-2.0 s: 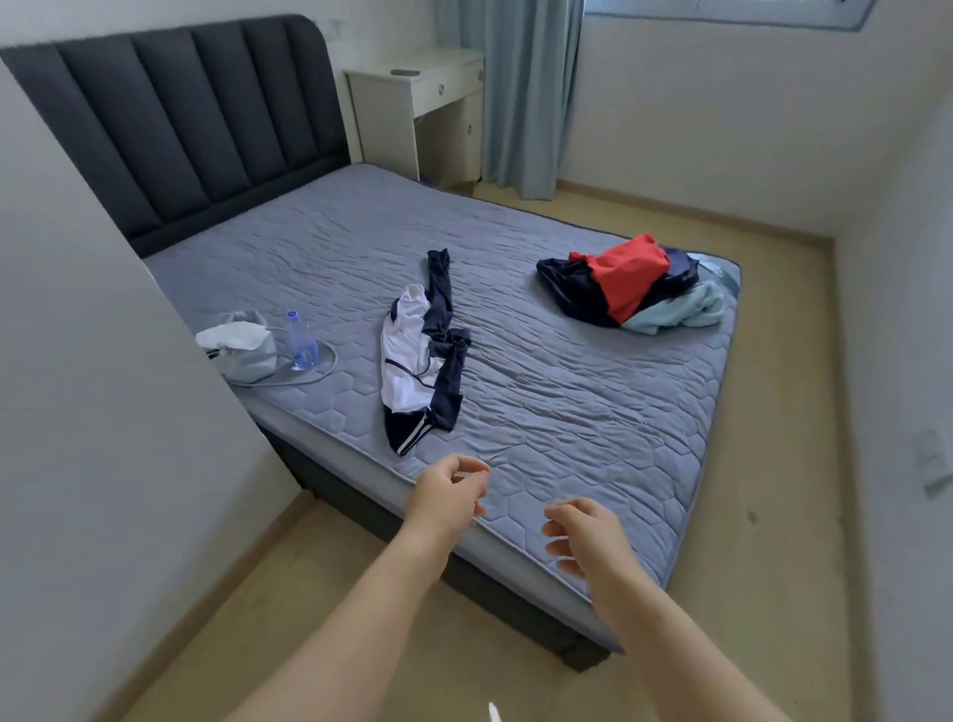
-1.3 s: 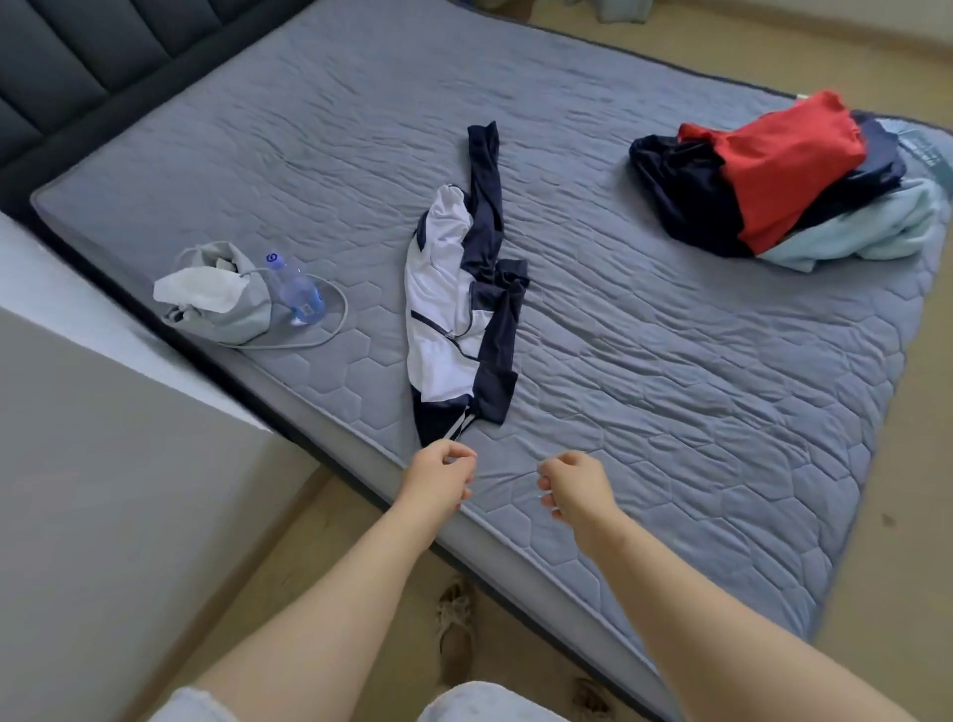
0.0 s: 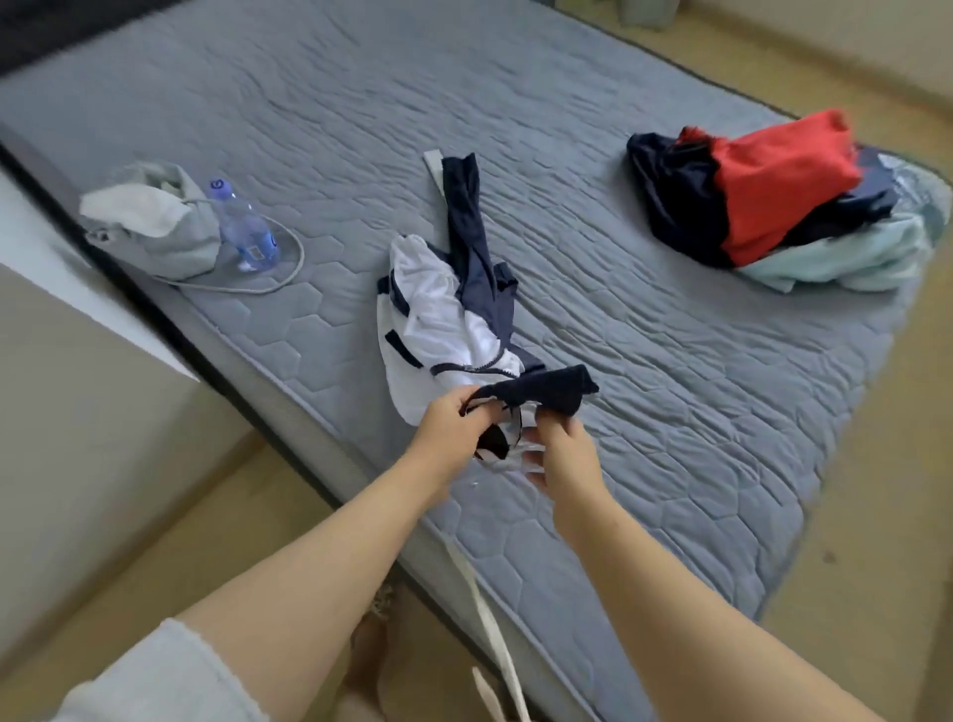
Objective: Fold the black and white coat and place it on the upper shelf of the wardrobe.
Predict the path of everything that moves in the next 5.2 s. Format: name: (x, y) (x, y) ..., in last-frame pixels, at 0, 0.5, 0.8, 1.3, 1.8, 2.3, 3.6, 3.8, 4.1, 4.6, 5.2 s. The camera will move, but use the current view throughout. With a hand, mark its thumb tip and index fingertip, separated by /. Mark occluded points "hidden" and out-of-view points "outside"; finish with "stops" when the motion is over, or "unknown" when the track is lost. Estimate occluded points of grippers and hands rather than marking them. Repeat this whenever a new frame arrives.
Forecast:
black and white zip-up coat: (462, 335) (596, 583) outside outside outside outside outside outside outside outside outside
left hand: (499, 400)/(506, 390) outside/(801, 709) outside unknown
right hand: (539, 413)/(528, 407) (737, 583)/(731, 624) outside unknown

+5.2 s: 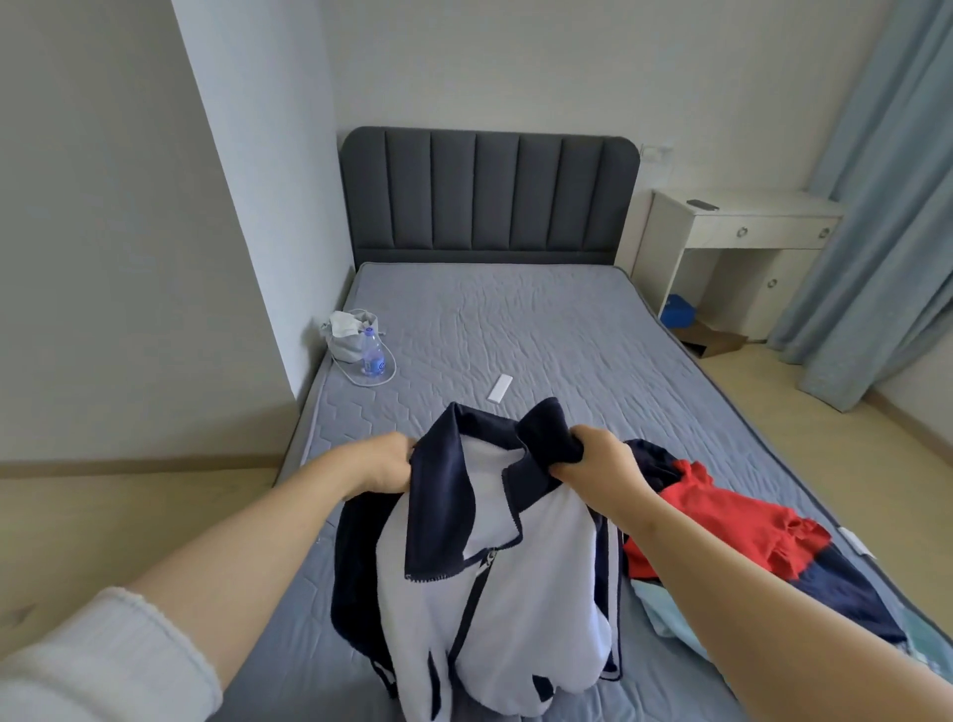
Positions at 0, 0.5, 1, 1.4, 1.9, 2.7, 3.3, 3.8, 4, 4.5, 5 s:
black and white zip-up coat: (488, 581) (466, 568) (495, 586) (540, 618) (498, 598) (470, 548) (470, 548) (481, 550) (484, 556) (479, 557) (465, 541)
left hand: (423, 477)/(421, 478) (350, 449)/(358, 460) (378, 494)/(397, 498) (398, 492)/(386, 522) (421, 471)/(419, 476) (451, 514)/(446, 499) (452, 686)/(468, 638) (469, 680)/(493, 663) (482, 697)/(494, 677) (364, 643)/(350, 620) (325, 618)/(324, 621)
right hand: (555, 463)/(560, 459) (569, 451)/(571, 470) (646, 499)/(637, 517) (725, 468)/(728, 500) (600, 479)/(594, 478) (500, 536)/(511, 507) (534, 692)/(507, 638) (569, 676)/(542, 655) (566, 701)/(545, 668) (482, 634)/(479, 613) (433, 602)/(440, 580)

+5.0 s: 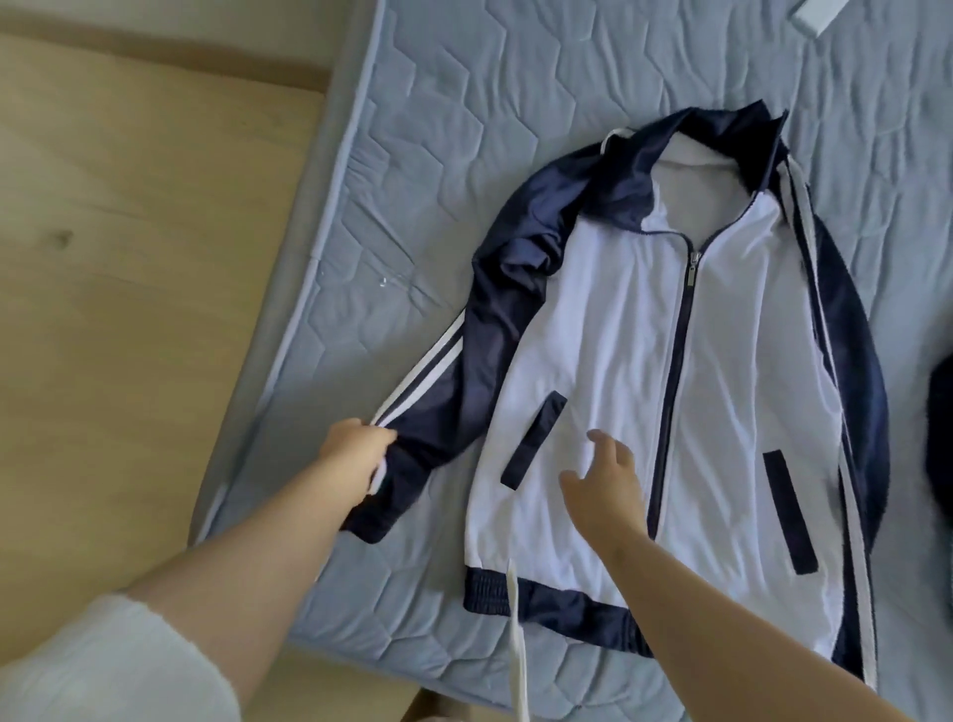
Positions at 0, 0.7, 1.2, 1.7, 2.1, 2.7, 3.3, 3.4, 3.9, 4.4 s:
black and white zip-up coat: (673, 387) (710, 404) (655, 380) (621, 369) (685, 381) (716, 408) (670, 380) (661, 373) (647, 350) (658, 352)
left hand: (388, 431)/(386, 437) (201, 259)/(208, 279) (29, 72)/(28, 27) (178, 101)/(141, 37) (580, 134)/(573, 100) (765, 313)/(735, 305) (639, 298)/(640, 274) (645, 250)/(647, 227) (658, 151)/(681, 146) (592, 130)/(619, 125)
right hand: (576, 472)/(592, 424) (563, 423)/(571, 387) (437, 356)/(460, 325) (417, 335)/(447, 311) (628, 371)/(639, 344) (846, 442)/(839, 413) (783, 365)/(774, 341) (777, 300)/(772, 277) (786, 162)/(782, 171) (825, 193)/(812, 193)

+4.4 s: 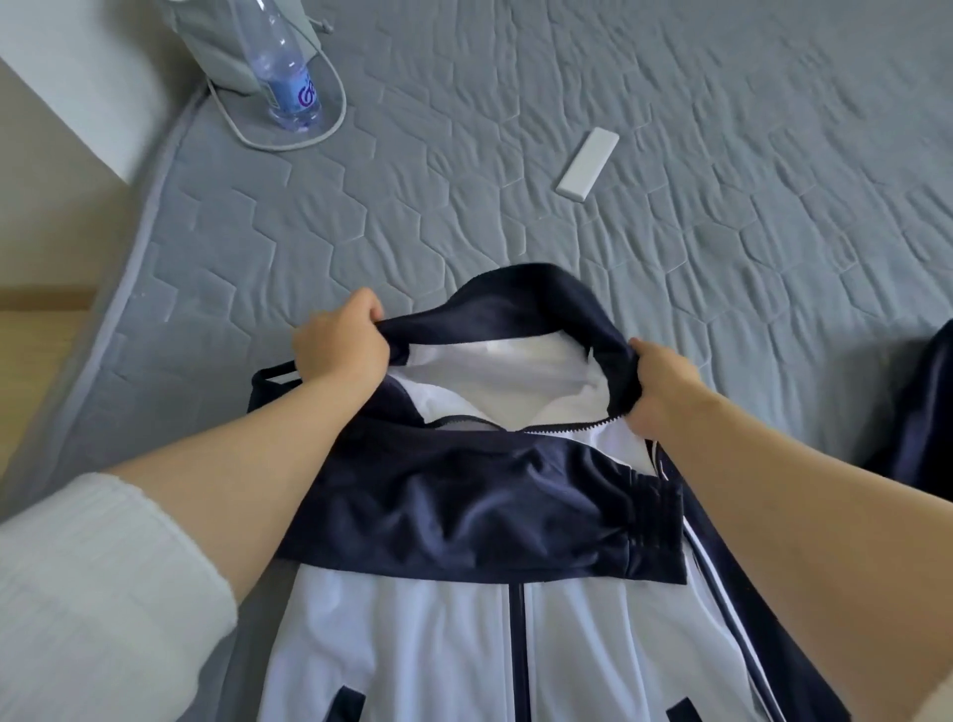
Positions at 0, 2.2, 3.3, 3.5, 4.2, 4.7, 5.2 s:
black and white zip-up coat: (514, 558) (515, 557) (519, 642) (530, 630) outside outside (506, 669)
left hand: (341, 333)/(373, 321) (449, 320)/(428, 313) outside/(629, 607) (792, 657)/(714, 559) (841, 561)/(885, 566) outside/(561, 682) outside/(358, 693)
right hand: (620, 347)/(610, 348) (575, 362)/(583, 332) outside outside outside (808, 667)/(804, 634) (551, 567)/(573, 537)

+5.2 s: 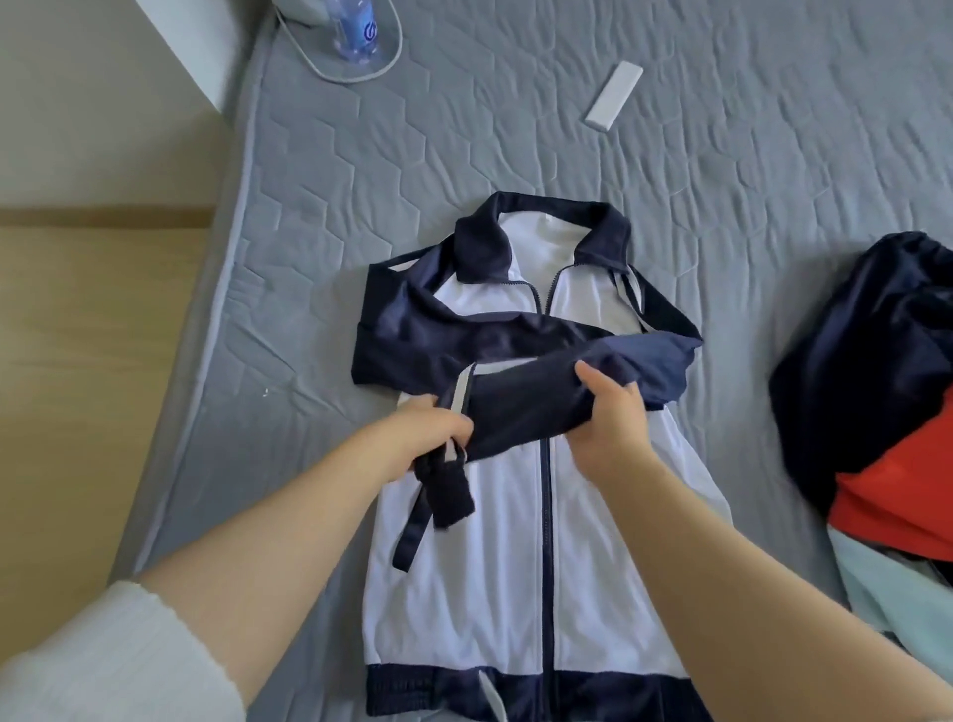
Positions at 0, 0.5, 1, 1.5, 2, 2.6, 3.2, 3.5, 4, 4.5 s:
black and white zip-up coat: (539, 447) (542, 430) (542, 425) (543, 427) (542, 431) (542, 431) (542, 435) (539, 499) (527, 484) (539, 374)
left hand: (460, 442)/(462, 430) (473, 344)/(491, 334) (429, 314)/(427, 308) (401, 341)/(393, 317) (445, 413)/(471, 366) outside/(501, 627) (373, 660)/(402, 630) outside (356, 604)/(368, 605) (391, 280)/(393, 231)
right hand: (574, 364)/(588, 348) (571, 406)/(575, 358) (640, 398)/(638, 390) (647, 377)/(633, 363) (593, 458)/(591, 412) (600, 719)/(597, 616) (651, 686)/(615, 657) outside (688, 676)/(677, 659) (738, 322)/(722, 258)

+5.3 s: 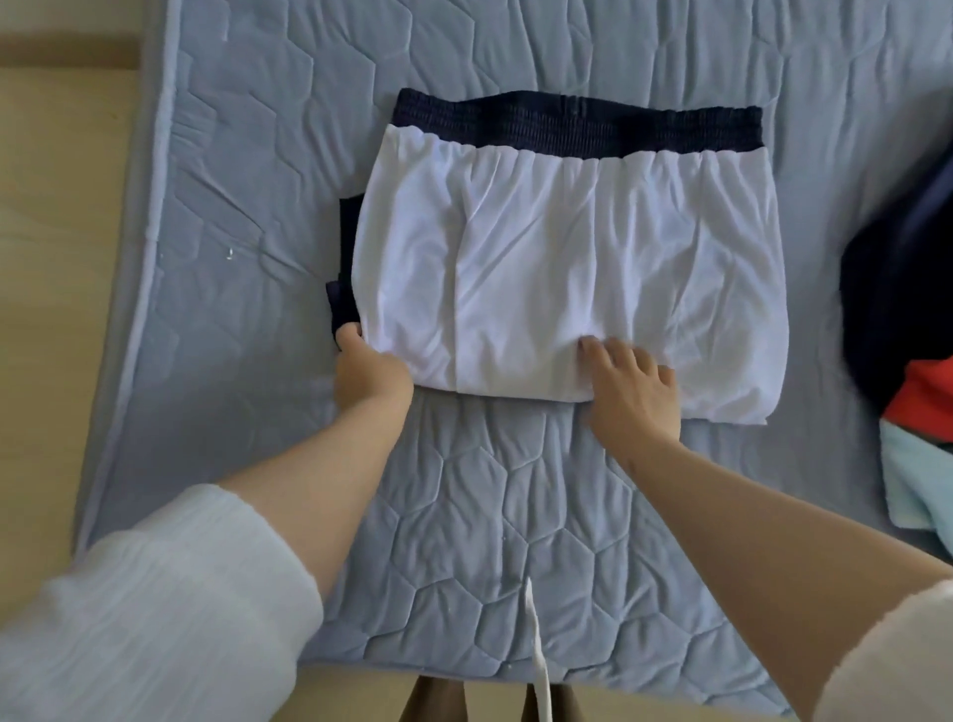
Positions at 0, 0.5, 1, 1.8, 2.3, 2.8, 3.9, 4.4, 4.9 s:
black and white zip-up coat: (566, 260) (554, 269) (550, 319) (532, 383) (535, 383) (523, 391) (551, 342) (595, 191) (535, 407)
left hand: (374, 355)/(353, 329) (316, 321)/(305, 325) (360, 364)/(337, 382) (353, 342)/(340, 366) (393, 329)/(346, 276) (547, 335)/(579, 232) (560, 218)/(539, 213) (467, 178)/(441, 167) (435, 461)/(390, 433)
right hand: (603, 391)/(589, 338) (617, 394)/(601, 372) (604, 432)/(586, 429) (597, 466)/(588, 453) (566, 525)/(587, 559) (539, 510)/(541, 529) (673, 370)/(669, 371) (854, 214)/(858, 254) (660, 492)/(676, 500)

